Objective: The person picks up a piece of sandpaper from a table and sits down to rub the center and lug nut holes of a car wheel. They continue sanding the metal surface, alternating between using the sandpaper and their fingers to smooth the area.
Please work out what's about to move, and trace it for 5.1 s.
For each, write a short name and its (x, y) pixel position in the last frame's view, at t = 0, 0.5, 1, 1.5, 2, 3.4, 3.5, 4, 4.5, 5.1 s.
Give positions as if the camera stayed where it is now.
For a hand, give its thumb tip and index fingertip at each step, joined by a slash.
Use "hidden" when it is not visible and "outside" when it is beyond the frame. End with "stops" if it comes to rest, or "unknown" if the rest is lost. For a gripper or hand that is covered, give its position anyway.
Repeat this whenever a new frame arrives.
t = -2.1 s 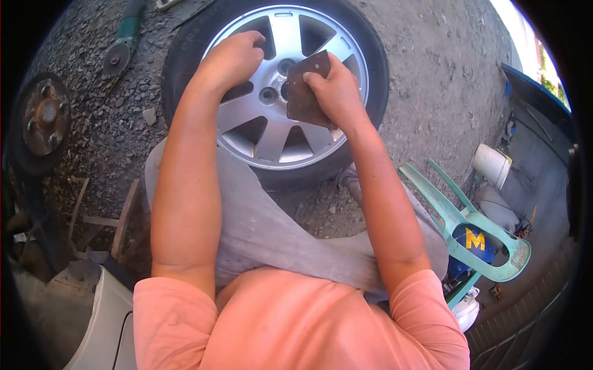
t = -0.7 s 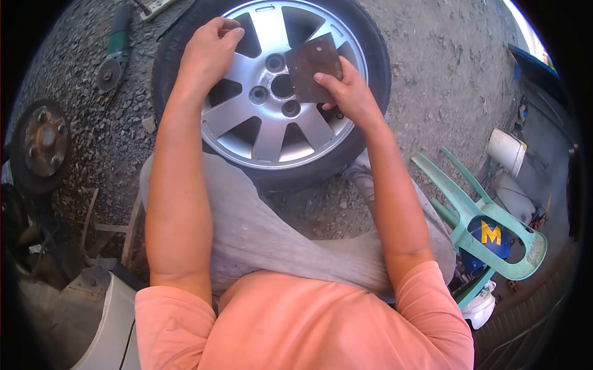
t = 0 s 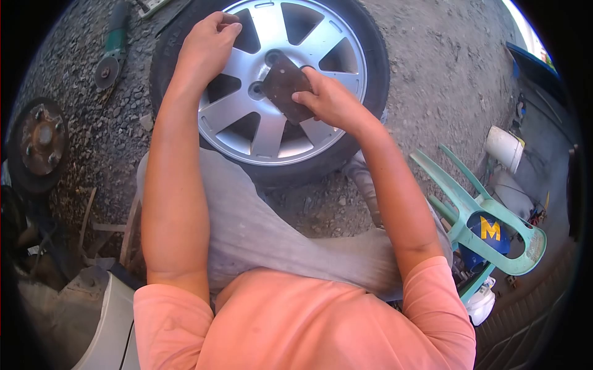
flat brown sandpaper sheet: (289, 89) (260, 98) (250, 96) (243, 88) (242, 99) (271, 104) (268, 105) (275, 96) (275, 92) (269, 113)
left hand: (237, 25)/(232, 20) (216, 9)/(217, 7) (222, 7)/(226, 5) (220, 6)/(229, 3) (221, 3)/(228, 2) (233, 11)/(239, 9) (232, 10)/(237, 8) (240, 15)/(244, 13) (240, 14)/(244, 12) (237, 16)/(239, 17)
right hand: (297, 95)/(303, 84) (275, 113)/(264, 89) (261, 109)/(253, 84) (258, 102)/(250, 74) (257, 112)/(253, 86) (271, 119)/(254, 91) (268, 117)/(250, 90) (270, 108)/(257, 80) (265, 103)/(259, 74) (269, 125)/(252, 100)

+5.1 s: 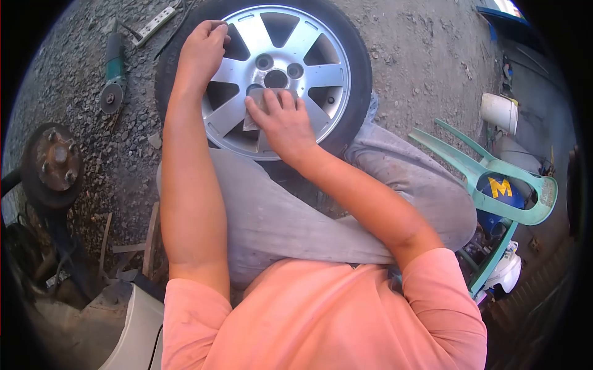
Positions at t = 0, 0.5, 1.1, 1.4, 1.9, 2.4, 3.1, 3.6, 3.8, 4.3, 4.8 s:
flat brown sandpaper sheet: (268, 108) (275, 106) (283, 86) (293, 69) (281, 83) (279, 81) (281, 60) (317, 52) (331, 24) (317, 69) (299, 98)
left hand: (226, 29)/(227, 30) (231, 27)/(233, 30) (237, 43)/(234, 45) (229, 38)/(223, 39) (224, 40)/(218, 42) (225, 40)/(221, 43) (228, 38)/(224, 40) (264, 64)/(250, 38) (280, 81)/(272, 42) (261, 56)/(249, 35) (287, 85)/(267, 93)
right hand: (269, 119)/(251, 99) (275, 113)/(255, 98) (285, 95)/(274, 75) (289, 61)/(289, 54) (277, 81)/(271, 67) (279, 79)/(268, 68) (279, 58)/(268, 54) (315, 48)/(310, 40) (331, 16)/(324, 9) (321, 62)/(318, 54) (305, 84)/(304, 80)

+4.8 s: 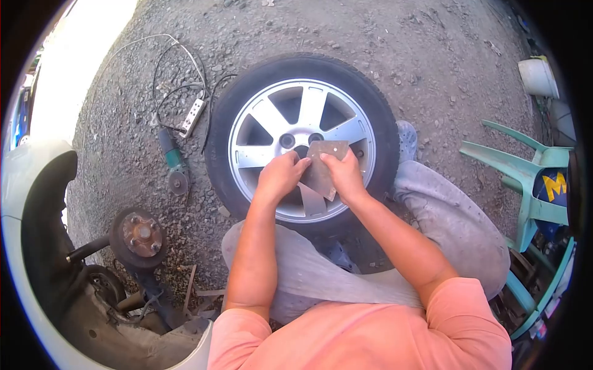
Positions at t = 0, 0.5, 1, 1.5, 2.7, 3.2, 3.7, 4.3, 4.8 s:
flat brown sandpaper sheet: (323, 167) (319, 168) (319, 170) (323, 168) (319, 161) (322, 162) (322, 157) (319, 151) (318, 149)
left hand: (308, 160)/(296, 168) (304, 153)/(295, 164) (304, 152)/(300, 165) (307, 151)/(303, 163) (301, 148)/(300, 162) (304, 151)/(300, 164) (291, 150)/(289, 165) (251, 127)/(256, 140) (250, 125)/(256, 137)
right hand: (324, 154)/(324, 148) (319, 155)/(321, 149) (317, 154)/(319, 148) (321, 155)/(323, 148) (317, 151)/(316, 143) (318, 150)/(317, 145) (318, 146)/(314, 138) (314, 143)/(310, 133) (310, 143)/(304, 133)

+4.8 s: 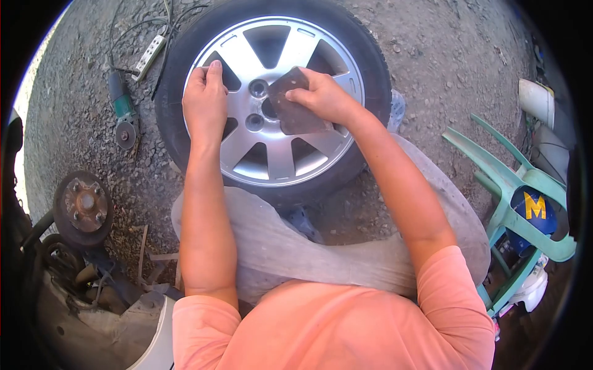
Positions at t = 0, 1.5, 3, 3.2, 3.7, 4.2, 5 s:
flat brown sandpaper sheet: (298, 103) (319, 108) (290, 108) (288, 108) (280, 110) (279, 102) (280, 104)
left hand: (215, 64)/(220, 81) (236, 74)/(235, 71) (237, 68)/(241, 68) stops
right hand: (289, 94)/(283, 81) (309, 98)/(308, 88) (286, 120)/(277, 100) (286, 119)/(276, 100) (284, 121)/(279, 101) (277, 114)/(276, 95) (281, 117)/(274, 97)

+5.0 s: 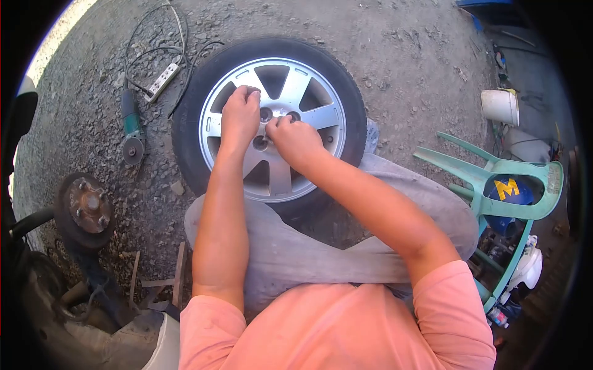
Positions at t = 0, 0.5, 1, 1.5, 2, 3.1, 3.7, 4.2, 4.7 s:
flat brown sandpaper sheet: (283, 127) (282, 127) (281, 127) (278, 126) (281, 130) (413, 104) (335, 61) (325, 48) (285, 75)
left hand: (254, 93)/(256, 95) (249, 91)/(251, 93) (248, 92)/(251, 94) (245, 92)/(248, 94) (244, 91)/(247, 92) (340, 196)/(334, 176) (289, 144)/(271, 121) (308, 151)/(293, 136) (192, 209)/(175, 205)
right hand: (283, 137)/(278, 121) (282, 136)/(274, 120) (280, 137)/(273, 119) (274, 138)/(270, 119) (271, 137)/(268, 117) (415, 109)/(411, 89) (340, 43)/(333, 36) (331, 38)/(325, 34) (297, 78)/(290, 62)

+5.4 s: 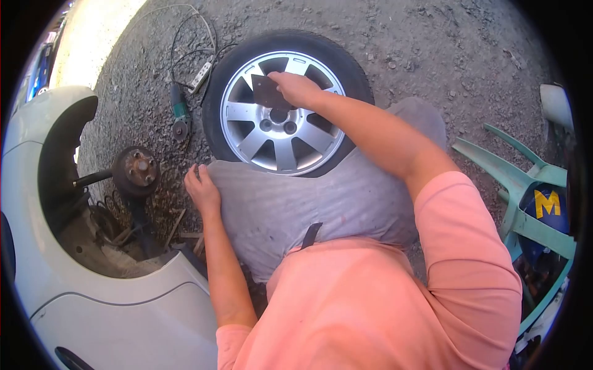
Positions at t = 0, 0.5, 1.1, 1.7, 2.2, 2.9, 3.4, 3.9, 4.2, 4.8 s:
flat brown sandpaper sheet: (271, 92) (275, 90) (276, 68) (278, 81) (277, 71) (277, 88) (292, 63) (309, 85) (303, 76) (311, 82)
right hand: (280, 84)/(272, 76) (281, 84)/(275, 75) (285, 70)/(282, 58) (286, 76)/(282, 65) (286, 71)/(283, 62) (285, 80)/(280, 69) (297, 63)/(302, 55) (317, 84)/(317, 77) (308, 68)/(312, 66) (310, 72)/(309, 70)

